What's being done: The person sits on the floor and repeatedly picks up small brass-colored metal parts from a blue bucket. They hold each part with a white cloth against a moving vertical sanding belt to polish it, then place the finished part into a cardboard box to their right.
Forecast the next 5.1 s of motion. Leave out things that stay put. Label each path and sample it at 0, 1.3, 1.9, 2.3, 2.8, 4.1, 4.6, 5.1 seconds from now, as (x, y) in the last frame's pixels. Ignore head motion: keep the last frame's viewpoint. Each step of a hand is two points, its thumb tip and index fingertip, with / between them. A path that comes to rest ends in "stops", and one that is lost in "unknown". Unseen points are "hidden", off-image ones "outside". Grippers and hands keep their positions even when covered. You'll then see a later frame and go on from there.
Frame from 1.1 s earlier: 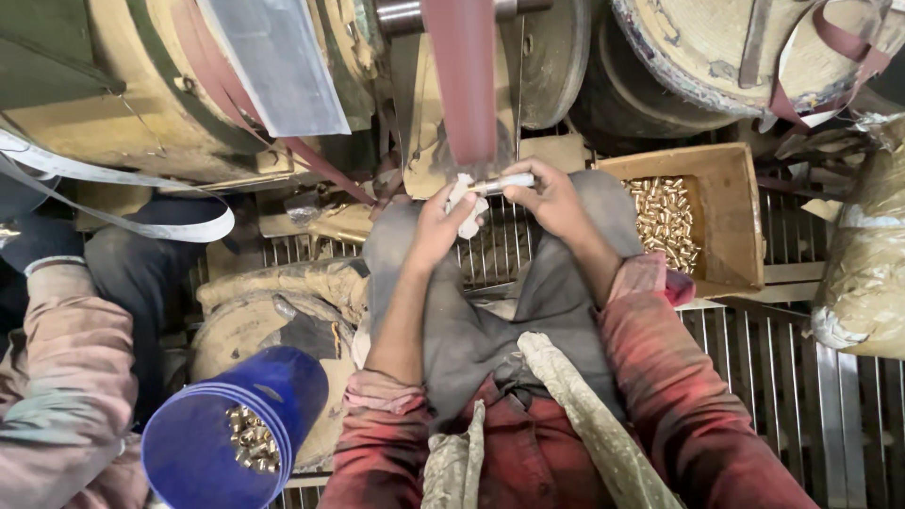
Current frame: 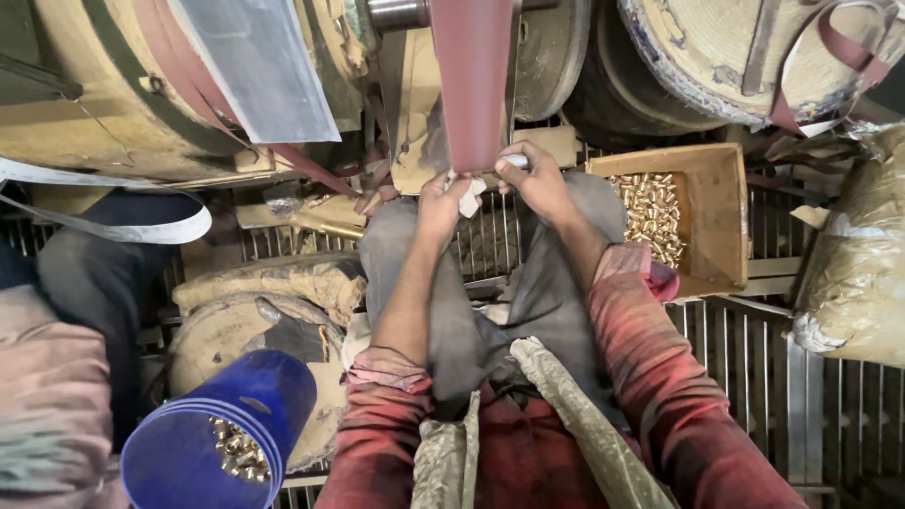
white cloth: (471, 197) (468, 197) (469, 195) (463, 203) (471, 196) (465, 224) (390, 264) (182, 431)
silver-white holder rod: (513, 161) (512, 166) (505, 167) (514, 180) (512, 164) (511, 241) hidden hidden
small brass part: (482, 173) (479, 173) (481, 172) (481, 184) (482, 172) (483, 220) (681, 191) hidden
left hand: (467, 176)/(474, 174) (465, 176)/(473, 174) (466, 173)/(474, 171) (462, 191)/(469, 182) (467, 176)/(477, 174) (466, 221)/(471, 199) (394, 273)/(387, 249) (186, 417)/(188, 413)
right hand: (495, 159)/(495, 155) (496, 169)/(498, 158) (501, 145)/(498, 162) (502, 183)/(504, 171) (500, 166)/(502, 158) (489, 245)/(509, 221) (682, 201)/(668, 205) (684, 232)/(694, 236)

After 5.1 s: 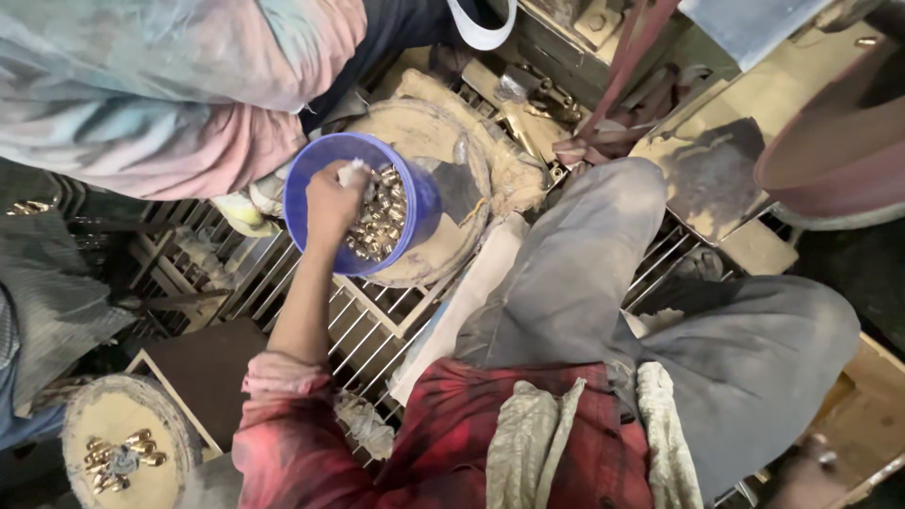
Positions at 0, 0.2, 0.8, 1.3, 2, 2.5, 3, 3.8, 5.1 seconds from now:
white cloth: (352, 174) (377, 171) (357, 160) (554, 221) (591, 196) (660, 257) (695, 223) stops
silver-white holder rod: hidden hidden (875, 383) (662, 284) (720, 310) (725, 304) (764, 241) (774, 235) (782, 240)
small brass part: hidden hidden hidden (586, 211) (712, 274) (693, 272) (733, 222) stops
left hand: (366, 168)/(364, 166) (382, 175)/(379, 162) (368, 156)/(364, 156) (571, 209)/(577, 201) (608, 219)/(607, 186) (669, 262)/(678, 239) (716, 213)/(716, 216) stops
right hand: (828, 430)/(828, 442) (876, 417)/(865, 417) (845, 380)/(857, 370) (647, 290)/(668, 267) (704, 305)/(708, 286) (712, 303)/(720, 283) (755, 241)/(763, 230) (763, 226)/(766, 221) (780, 223)/(765, 229)

